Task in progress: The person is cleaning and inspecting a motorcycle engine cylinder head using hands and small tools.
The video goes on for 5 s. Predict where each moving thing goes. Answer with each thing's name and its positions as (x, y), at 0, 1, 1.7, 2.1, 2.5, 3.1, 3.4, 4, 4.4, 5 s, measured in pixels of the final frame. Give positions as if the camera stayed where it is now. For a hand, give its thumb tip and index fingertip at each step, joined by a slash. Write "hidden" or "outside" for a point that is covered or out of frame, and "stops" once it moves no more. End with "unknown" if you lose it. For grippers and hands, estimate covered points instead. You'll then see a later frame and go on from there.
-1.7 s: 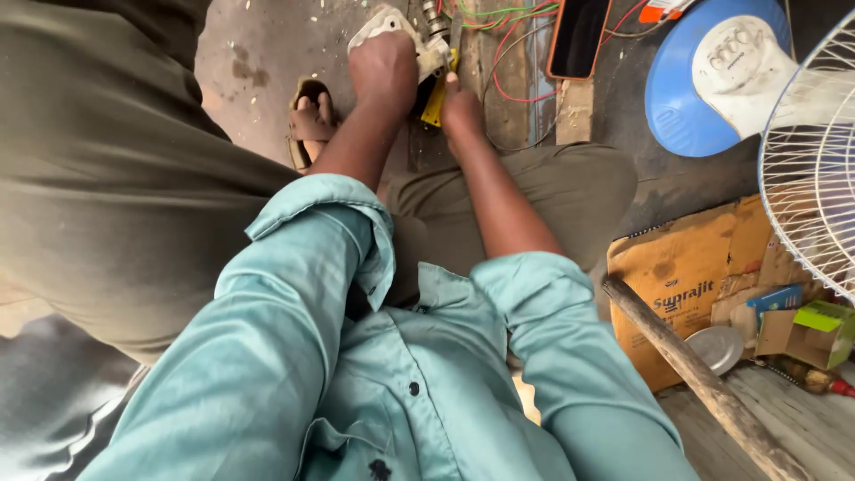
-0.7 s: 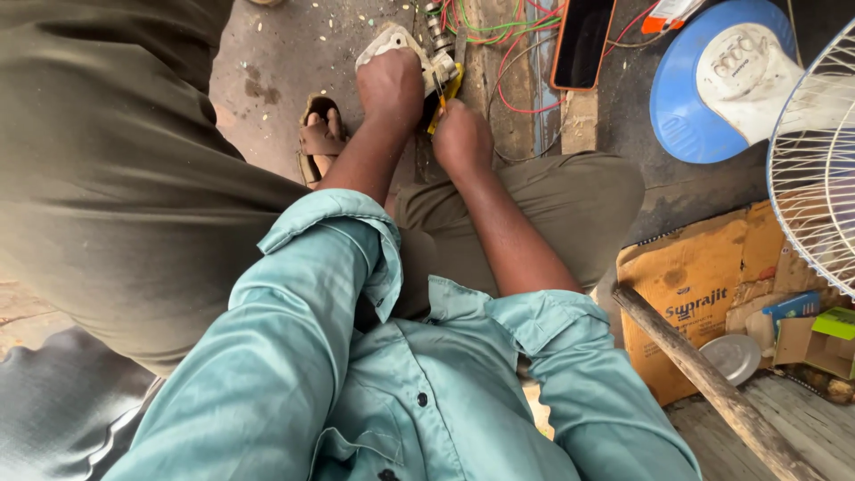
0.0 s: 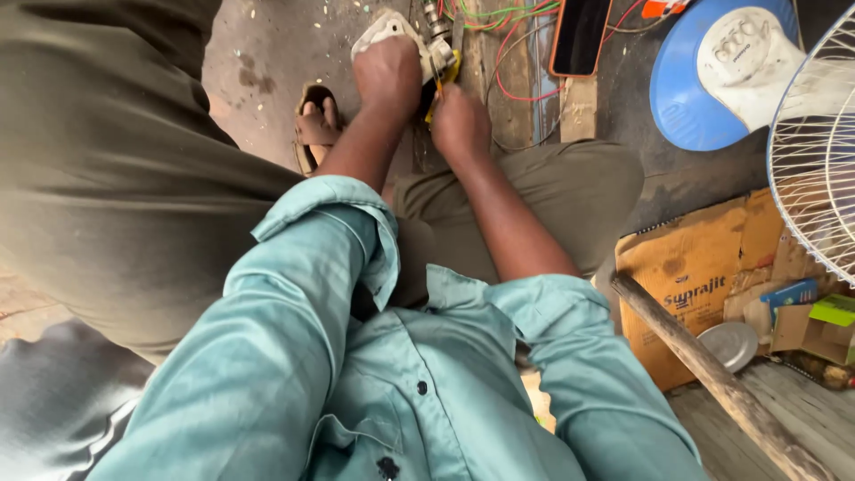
orange utility knife: (440, 88) (442, 88) (468, 76) (483, 55) stops
left hand: (400, 58)/(402, 64) (400, 65)/(401, 72) (399, 70)/(402, 72) (399, 65)/(400, 67) (395, 66)/(397, 72) (400, 58)/(401, 61) (396, 59)/(398, 63) (410, 59)/(411, 59) (416, 69)/(413, 62) (414, 67)/(409, 59)
right hand: (439, 94)/(443, 101) (443, 95)/(447, 102) (457, 79)/(472, 74) (549, 22)/outside (554, 38)/outside (558, 117)/(583, 53) (560, 118)/(582, 54) (556, 113)/(605, 40) (555, 116)/(609, 42) (550, 119)/(606, 51)

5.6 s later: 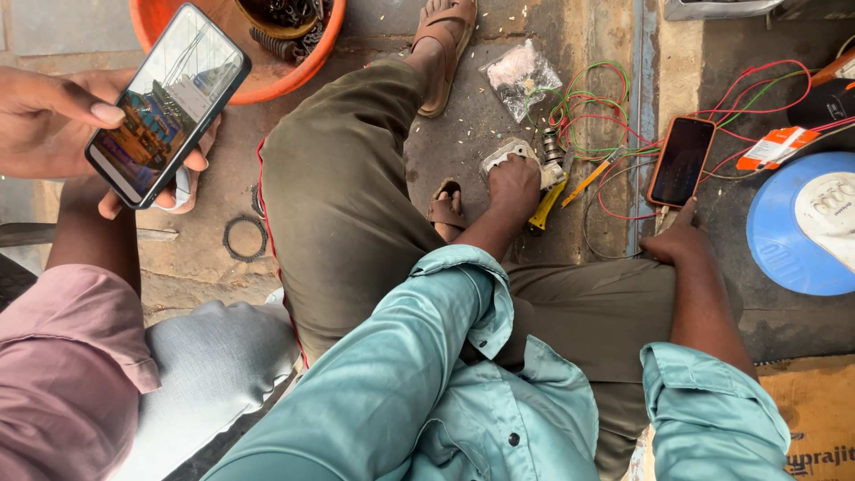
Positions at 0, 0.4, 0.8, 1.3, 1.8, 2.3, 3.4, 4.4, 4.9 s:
silver metal cylinder head: (521, 162) (519, 165) (515, 149) (526, 162) (525, 143) (528, 144) (523, 148) (525, 146) (525, 138)
orange utility knife: (586, 182) (586, 182) (586, 182) (586, 182) (585, 157) (578, 152) (545, 176) (549, 155) (548, 164)
left hand: (526, 178)/(522, 169) (525, 178)/(523, 172) (523, 164)/(521, 159) (526, 170)/(525, 173) (518, 156)/(515, 157) (519, 172)/(517, 163) (523, 165)/(518, 153) (522, 158)/(520, 156) (527, 154)/(526, 147)
right hand: (640, 243)/(703, 196) (635, 239)/(702, 195) (628, 219)/(702, 179) (649, 194)/(661, 194) (587, 143)/(601, 151) (597, 138)/(601, 143) (548, 177)/(560, 150) (540, 165)/(548, 141) (545, 168)/(554, 143)

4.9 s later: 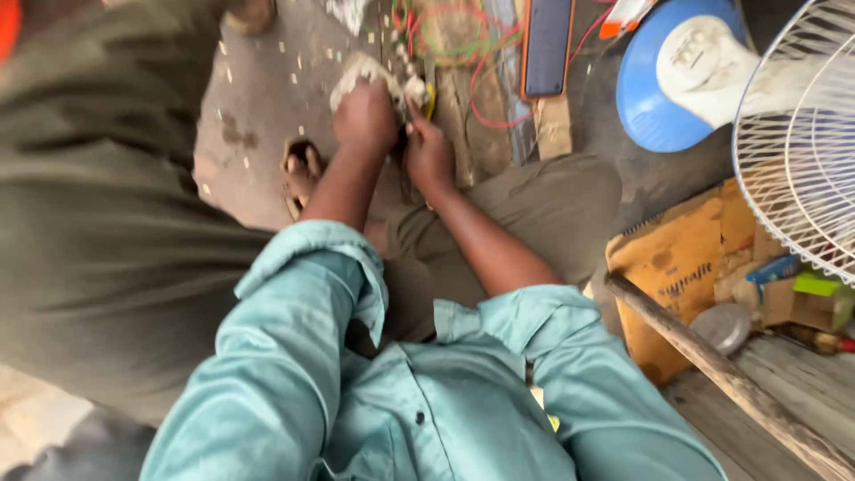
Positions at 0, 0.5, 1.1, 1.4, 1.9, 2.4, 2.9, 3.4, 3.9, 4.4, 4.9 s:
silver metal cylinder head: (375, 86) (377, 82) (383, 108) (384, 99) (391, 94) (389, 93) (391, 92) (385, 84) (377, 88) (376, 86) (375, 100)
orange utility knife: (410, 128) (412, 125) (552, 104) (561, 103) (558, 76) (572, 71) (572, 74) (569, 80) (419, 145) (422, 130) (423, 126)
left hand: (385, 106)/(381, 97) (378, 103)/(378, 101) (382, 127)/(383, 115) (386, 136)/(381, 105) (389, 137)/(382, 112) (389, 141)/(379, 118) (387, 127)/(384, 112) (382, 118)/(381, 105) (382, 110)/(378, 103) (393, 115)/(389, 106) (389, 113)/(388, 108)
right hand: (411, 121)/(412, 87) (413, 123)/(415, 92) (555, 99)/(558, 57) (554, 102)/(556, 98) (553, 84)/(566, 32) (563, 75)/(568, 78) (567, 69)/(565, 29) (553, 68)/(559, 57) (417, 132)/(415, 96) (419, 118)/(418, 83) (422, 118)/(417, 87)

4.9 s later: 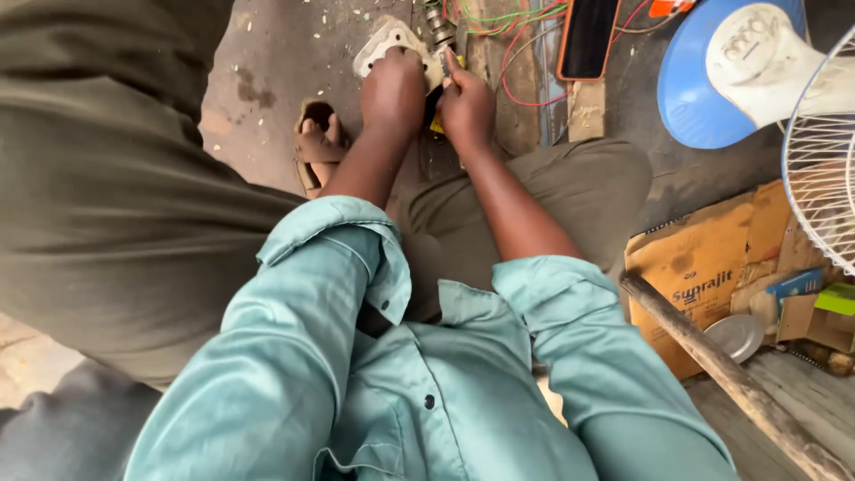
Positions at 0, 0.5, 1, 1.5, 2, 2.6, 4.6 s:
silver metal cylinder head: (399, 52) (399, 51) (404, 35) (400, 50) (401, 52) (399, 48) (444, 53)
orange utility knife: (449, 83) (442, 94) (443, 88) (485, 81) (523, 62) (455, 68) hidden
left hand: (413, 68)/(412, 63) (409, 70)/(405, 67) (407, 63)/(407, 59) (405, 63)/(397, 55) (394, 67)/(394, 63) (398, 67)/(397, 63) (424, 60)/(422, 54)
right hand: (448, 75)/(445, 40) (444, 88)/(439, 51) (451, 90)/(443, 58) (467, 79)/(484, 52) (519, 73)/(523, 67) (448, 75)/(447, 60) (440, 87)/(435, 75)

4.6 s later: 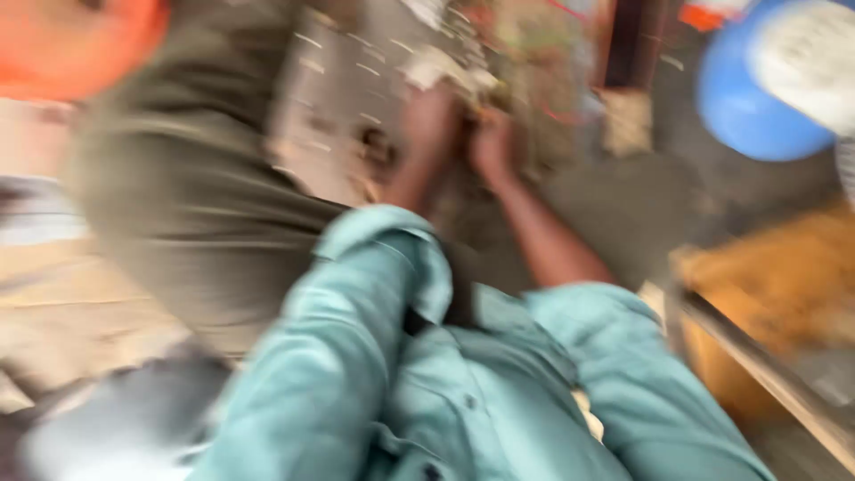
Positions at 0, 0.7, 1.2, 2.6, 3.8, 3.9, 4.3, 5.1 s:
silver metal cylinder head: (445, 76) (395, 65) (395, 70) (397, 80) (395, 74) (393, 83) (395, 70) (397, 90)
orange utility knife: hidden (431, 106) (437, 107) (441, 120) (433, 113) (433, 112) (432, 106) (433, 126)
left hand: (426, 83)/(424, 78) (397, 95)/(396, 93) (396, 90)/(396, 89) (394, 94)/(395, 92) stops
right hand: (442, 106)/(436, 95) (434, 113)/(426, 98) (437, 115)/(433, 90) (442, 117)/(452, 79) (433, 114)/(435, 82) (432, 107)/(434, 75) (435, 115)/(433, 87) (436, 127)/(429, 91)

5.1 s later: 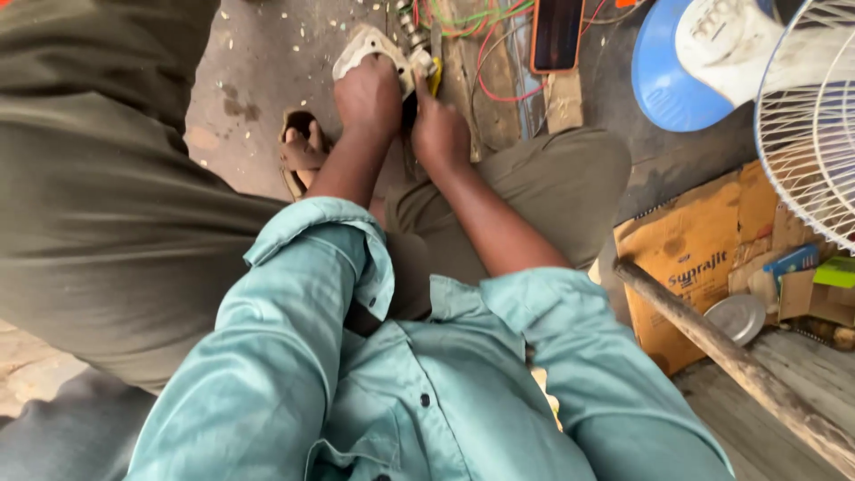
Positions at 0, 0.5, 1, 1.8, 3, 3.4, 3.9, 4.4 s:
silver metal cylinder head: (379, 59) (370, 38) (373, 46) (375, 41) (380, 48) (377, 43) (379, 50) (373, 48)
orange utility knife: (419, 99) (414, 93) (414, 89) (417, 91) (417, 80) stops
right hand: (422, 101)/(415, 60) (423, 100)/(414, 59) (421, 96)/(412, 60) (416, 96)/(414, 55) (417, 87)/(413, 60) (408, 82)/(408, 46) (410, 81)/(408, 55) (415, 83)/(413, 48)

